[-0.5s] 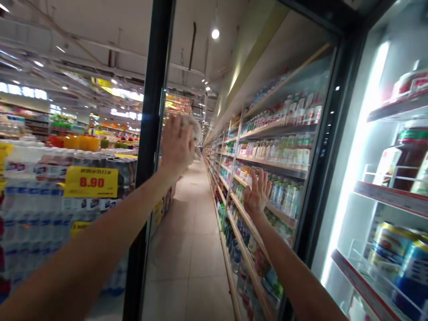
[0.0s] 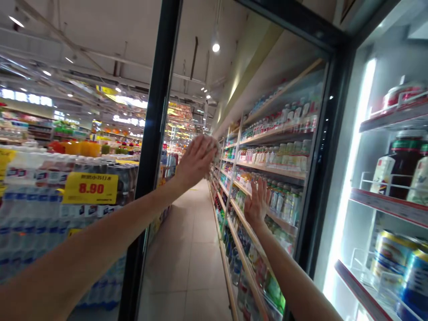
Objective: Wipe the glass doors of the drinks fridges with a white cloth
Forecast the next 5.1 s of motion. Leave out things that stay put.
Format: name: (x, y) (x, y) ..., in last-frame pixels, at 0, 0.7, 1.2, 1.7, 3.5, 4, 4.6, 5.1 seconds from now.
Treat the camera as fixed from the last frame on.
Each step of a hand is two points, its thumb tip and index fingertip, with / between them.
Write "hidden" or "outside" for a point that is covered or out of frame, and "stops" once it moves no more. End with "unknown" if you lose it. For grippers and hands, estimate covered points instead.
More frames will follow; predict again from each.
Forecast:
white cloth: (208, 150) (212, 159) (206, 142) (218, 211) (212, 190) (223, 224) (225, 165) (230, 193)
left hand: (212, 173)/(222, 161) (210, 176)/(219, 165) (209, 161)/(218, 146) (215, 201)/(228, 198) (206, 211)/(220, 201) (219, 218)/(234, 216) (224, 182)/(233, 171) (229, 192)/(241, 186)

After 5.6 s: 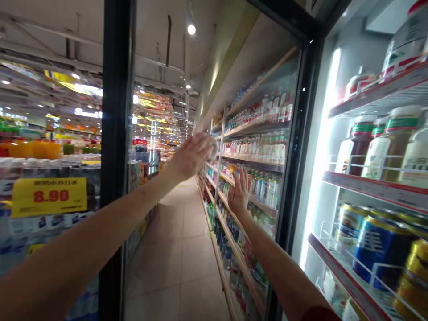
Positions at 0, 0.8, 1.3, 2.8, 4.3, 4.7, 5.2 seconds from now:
white cloth: (206, 148) (230, 150) (221, 144) (225, 214) (260, 211) (272, 198) (272, 200)
left hand: (208, 163)/(215, 150) (192, 161)/(193, 138) (193, 161)/(195, 139) (197, 208)/(202, 193) stops
right hand: (232, 186)/(233, 172) (232, 154)/(231, 141) (226, 148)/(220, 135) (225, 220)/(220, 210) (251, 212)/(255, 202) (267, 199)/(271, 189) (266, 201)/(270, 190)

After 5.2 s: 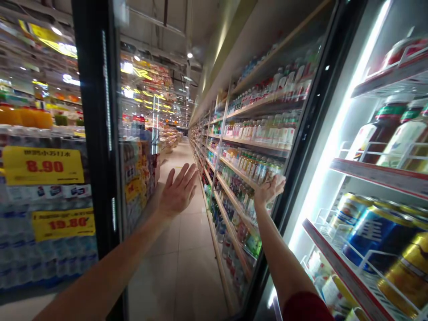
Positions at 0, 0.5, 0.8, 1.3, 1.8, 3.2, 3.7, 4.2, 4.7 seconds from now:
white cloth: (273, 185) (268, 179) (244, 180) (273, 180) (261, 180) (223, 166) (186, 216) (183, 194) (199, 152)
right hand: (266, 185)/(272, 174) (260, 179)/(265, 168) (238, 184)/(236, 171) (263, 179)/(269, 167) (252, 182)/(259, 170) (220, 173)/(218, 160) (183, 224)/(172, 218) (178, 197)/(167, 192) (190, 169)/(180, 157)

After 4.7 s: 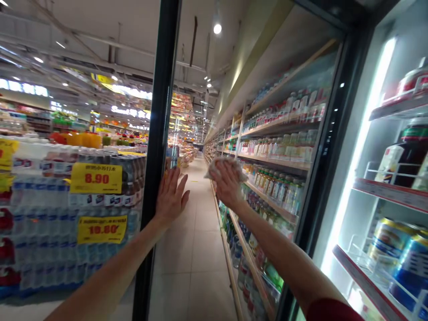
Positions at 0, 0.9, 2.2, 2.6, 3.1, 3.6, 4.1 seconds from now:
white cloth: (225, 170) (224, 199) (274, 174) (272, 176) (260, 172) (260, 161) (215, 156)
left hand: (188, 191)/(187, 174) (188, 190)/(188, 174) (208, 192)/(211, 177) (207, 192)/(210, 177) (206, 193)/(210, 177) (205, 192)/(209, 178) (218, 155)/(222, 142)
right hand: (217, 185)/(209, 175) (229, 207)/(221, 196) (265, 179)/(270, 166) (262, 182)/(268, 169) (250, 178)/(253, 165) (251, 165)/(254, 151) (256, 173)/(260, 158)

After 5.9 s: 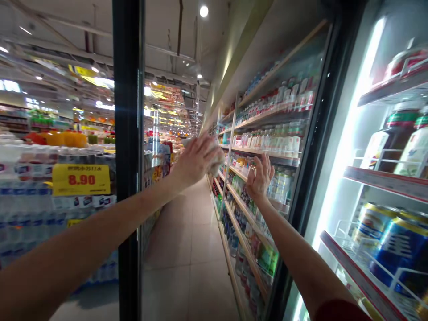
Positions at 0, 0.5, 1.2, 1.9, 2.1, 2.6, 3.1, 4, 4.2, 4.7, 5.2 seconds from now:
white cloth: (212, 156) (219, 152) (218, 139) (215, 162) (183, 110) (220, 150) (224, 168) (288, 146) (276, 152) (265, 155) (254, 191)
left hand: (212, 171)/(221, 157) (222, 168)/(230, 155) (220, 153)/(227, 140) (212, 160)/(224, 151) (198, 130)/(200, 111) (221, 150)/(229, 138) (223, 168)/(234, 160) (210, 159)/(216, 139) (210, 158)/(216, 137) (209, 182)/(215, 164) (209, 191)/(214, 175)
right hand: (252, 170)/(254, 158) (254, 171)/(255, 158) (254, 171)/(255, 158) (253, 170)/(255, 158) (253, 170)/(255, 158) (253, 171)/(254, 158) (253, 170)/(254, 158) (282, 147)/(285, 136) (266, 156)/(274, 142) (255, 160)/(261, 145) (246, 193)/(252, 178)

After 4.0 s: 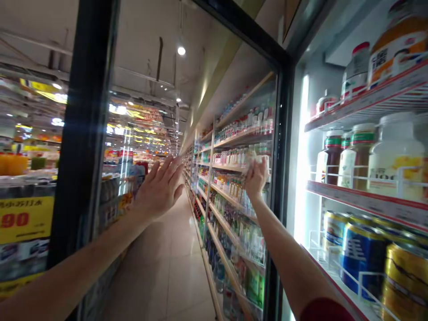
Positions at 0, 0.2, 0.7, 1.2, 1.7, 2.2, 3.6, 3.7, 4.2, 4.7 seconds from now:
white cloth: (257, 166) (247, 172) (237, 176) (231, 212) (209, 225) (206, 236) (208, 230) (240, 222) (251, 224) (262, 214)
left hand: (182, 185)/(187, 164) (181, 183)/(186, 162) (181, 209)/(186, 189) (181, 220)/(186, 201) (183, 239)/(186, 220) (182, 238)/(185, 220) stops
right hand: (252, 167)/(254, 157) (239, 176)/(245, 163) (229, 181)/(234, 166) (223, 216)/(227, 199) (207, 234)/(205, 218) (206, 243)/(203, 228) (205, 239)/(200, 224) (230, 223)/(234, 208) (241, 223)/(247, 209) (252, 211)/(261, 200)

